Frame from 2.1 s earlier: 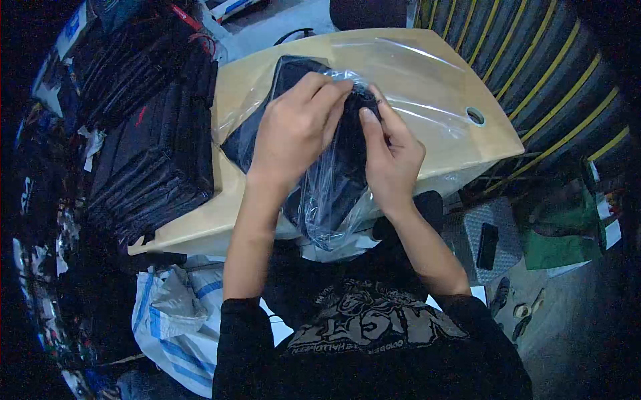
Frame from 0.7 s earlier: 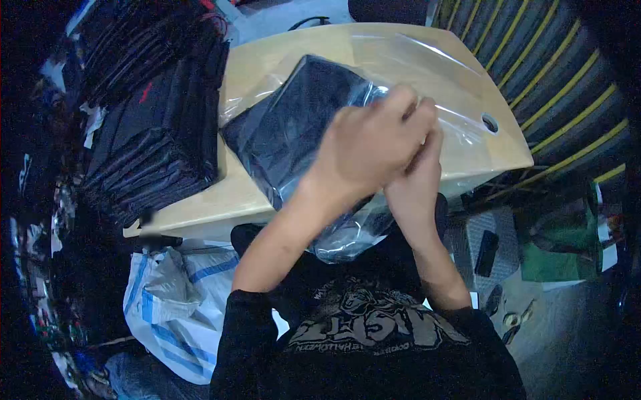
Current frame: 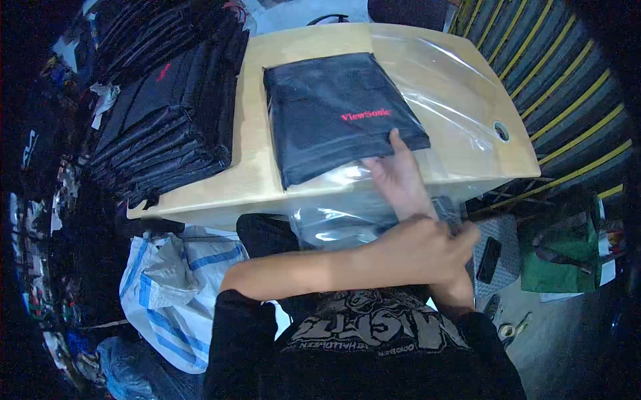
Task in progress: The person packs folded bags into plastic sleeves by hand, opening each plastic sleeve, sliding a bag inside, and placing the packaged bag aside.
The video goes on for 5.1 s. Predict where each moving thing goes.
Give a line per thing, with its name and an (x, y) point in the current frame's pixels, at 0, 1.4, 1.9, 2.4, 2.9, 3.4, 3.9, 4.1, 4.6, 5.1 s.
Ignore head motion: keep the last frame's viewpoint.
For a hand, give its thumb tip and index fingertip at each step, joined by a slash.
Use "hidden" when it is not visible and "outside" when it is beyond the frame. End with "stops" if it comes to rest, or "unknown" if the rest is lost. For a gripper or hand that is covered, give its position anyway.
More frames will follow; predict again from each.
black ViewSonic bag: (339, 112) (338, 103) (343, 108) (344, 119) (345, 140) (291, 283) (158, 324) (222, 342) (281, 373) outside
clear plastic sleeve: (346, 155) (341, 149) (347, 150) (349, 163) (349, 176) (307, 309) (192, 332) (235, 323) (288, 375) outside
left hand: (441, 255)/(463, 234) (270, 243)/(274, 225) (272, 227)/(277, 223) (266, 193)/(282, 199) (289, 219)/(295, 223) (241, 384)/(228, 363) (174, 397)/(175, 388) (233, 363)/(234, 358) (277, 393)/(279, 391) outside
right hand: (395, 127)/(371, 126) (389, 218)/(370, 214) (436, 211)/(432, 207) (430, 181)/(423, 187) (421, 201)/(415, 208) (473, 275)/(472, 252) (134, 250)/(147, 281) (208, 256)/(213, 267) (275, 227)/(276, 230) (285, 236)/(284, 238)

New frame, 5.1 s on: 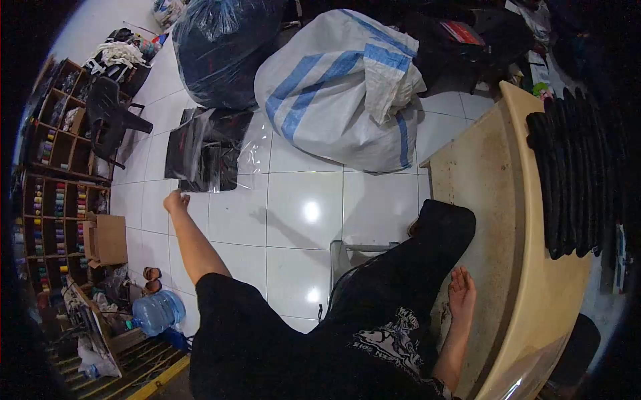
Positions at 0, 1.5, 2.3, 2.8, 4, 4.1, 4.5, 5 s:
clear plastic sleeve: (521, 385) (513, 388) hidden hidden (560, 306) (560, 307) (558, 306) (561, 324)
left hand: (177, 187)/(178, 190) (522, 361)/(524, 365) unknown
right hand: (469, 274)/(463, 268) outside unknown

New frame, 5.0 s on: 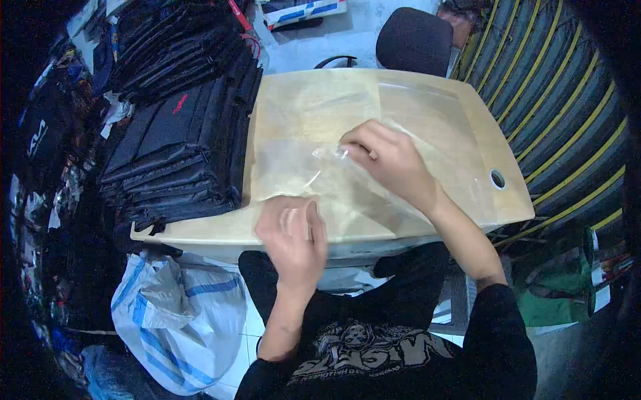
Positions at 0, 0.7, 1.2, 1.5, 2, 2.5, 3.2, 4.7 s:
clear plastic sleeve: (319, 155) (330, 162) (315, 213) (309, 205) (324, 189) (333, 192) (337, 187) (348, 123)
left hand: (314, 205)/(310, 201) (327, 100)/(319, 100) (230, 65)/(255, 62) (256, 85)/(279, 79) (230, 80)/(236, 68) (273, 106)/(259, 97) (278, 108)/(271, 98) (337, 83)/(338, 79)
right hand: (349, 144)/(353, 138) (411, 239)/(413, 227) (405, 310)/(408, 304) (329, 262)/(333, 235) (385, 103)/(365, 93) (384, 90)/(371, 95) (359, 91)/(357, 90) (355, 107)/(355, 100)

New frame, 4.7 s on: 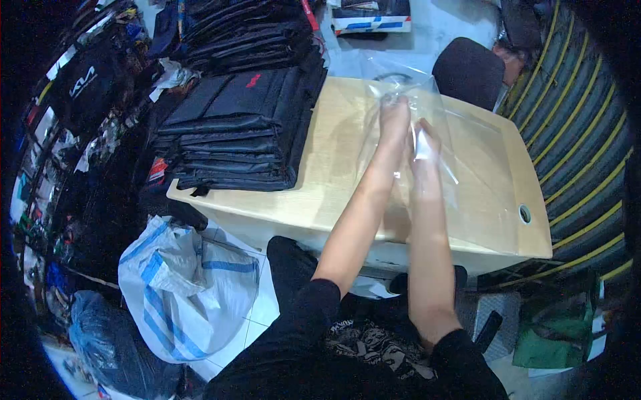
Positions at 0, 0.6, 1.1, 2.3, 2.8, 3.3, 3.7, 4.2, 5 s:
clear plastic sleeve: (406, 135) (400, 134) (400, 134) (400, 134) (400, 134) (400, 134) (400, 134) (400, 148) (376, 134)
black ViewSonic bag: (228, 97) (228, 97) (233, 97) (201, 208) (190, 193) (347, 210) (423, 281) (423, 256) (390, 233)
left hand: (403, 97)/(403, 94) (349, 236)/(366, 215) (214, 191)/(220, 178) (159, 274)/(140, 251) (221, 253)/(200, 246) (366, 331)/(355, 270) (378, 179)/(361, 135) (382, 160)/(383, 146) (374, 199)/(377, 189)
right hand: (416, 122)/(415, 116) (337, 226)/(328, 207) (228, 138)/(223, 111) (219, 194)/(225, 150) (217, 259)/(257, 192) (353, 299)/(388, 224) (442, 332)/(452, 273) (421, 252)/(440, 202) (425, 181)/(448, 163)

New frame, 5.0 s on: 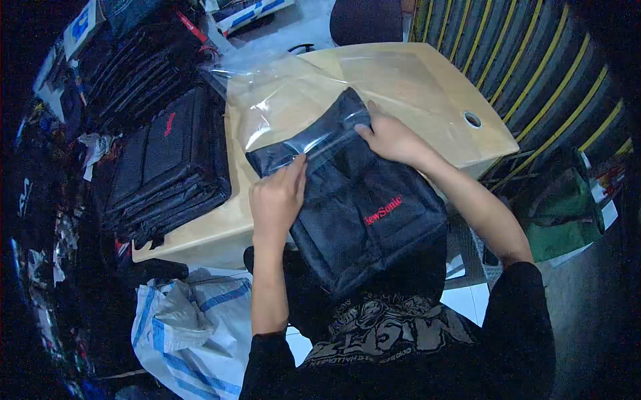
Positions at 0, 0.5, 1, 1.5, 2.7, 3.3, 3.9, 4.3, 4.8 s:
clear plastic sleeve: (285, 108) (304, 124) (297, 122) (294, 111) (312, 101) (345, 135) (335, 134) (337, 142) (331, 147)
black ViewSonic bag: (346, 195) (337, 193) (355, 205) (361, 179) (372, 159) (334, 107) (328, 104) (330, 104) (328, 110)
left hand: (303, 169)/(302, 158) (276, 199)/(278, 180) (267, 215)/(260, 197) (353, 157)/(354, 140) (369, 123)/(371, 111) (414, 207)/(432, 181) (316, 217)/(307, 213) (286, 212)/(284, 224) (277, 227)/(266, 212)
right hand: (349, 129)/(367, 102) (391, 192)/(383, 184) (399, 162)/(382, 171) (444, 187)/(412, 166) (402, 192)/(404, 173) (356, 108)/(342, 106) (342, 128)/(335, 123) (345, 121)/(338, 118) (369, 190)/(354, 188)

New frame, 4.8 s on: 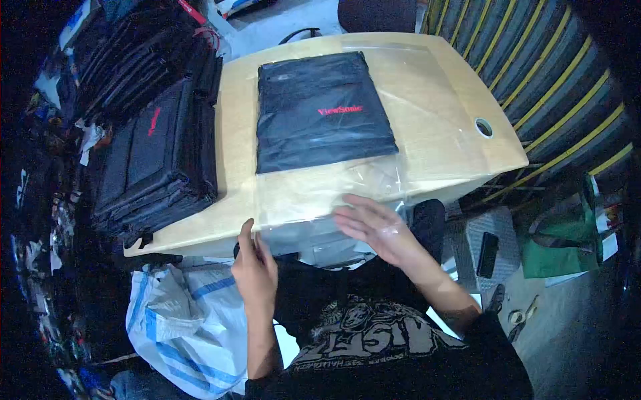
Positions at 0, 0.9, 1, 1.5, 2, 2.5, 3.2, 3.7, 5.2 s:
clear plastic sleeve: (325, 150) (336, 160) (339, 166) (342, 183) (343, 205) (348, 200) (268, 355) (217, 355) outside
black ViewSonic bag: (322, 112) (332, 125) (335, 129) (339, 145) (342, 171) (345, 176) outside (195, 363) outside
left hand: (261, 240)/(250, 224) (273, 252)/(273, 254) (275, 256)/(277, 256) (279, 256)/(279, 256) (289, 250)/(291, 251) (292, 258)/(303, 255) outside/(146, 393) outside/(204, 399) (215, 343)/(215, 340)
right hand: (361, 208)/(346, 200) (419, 234)/(416, 232) (420, 238)/(414, 239) (421, 224)/(419, 233) (414, 233)/(420, 236) (427, 229)/(418, 238) (428, 365)/(390, 322) (177, 277)/(184, 296) (304, 251)/(301, 255)

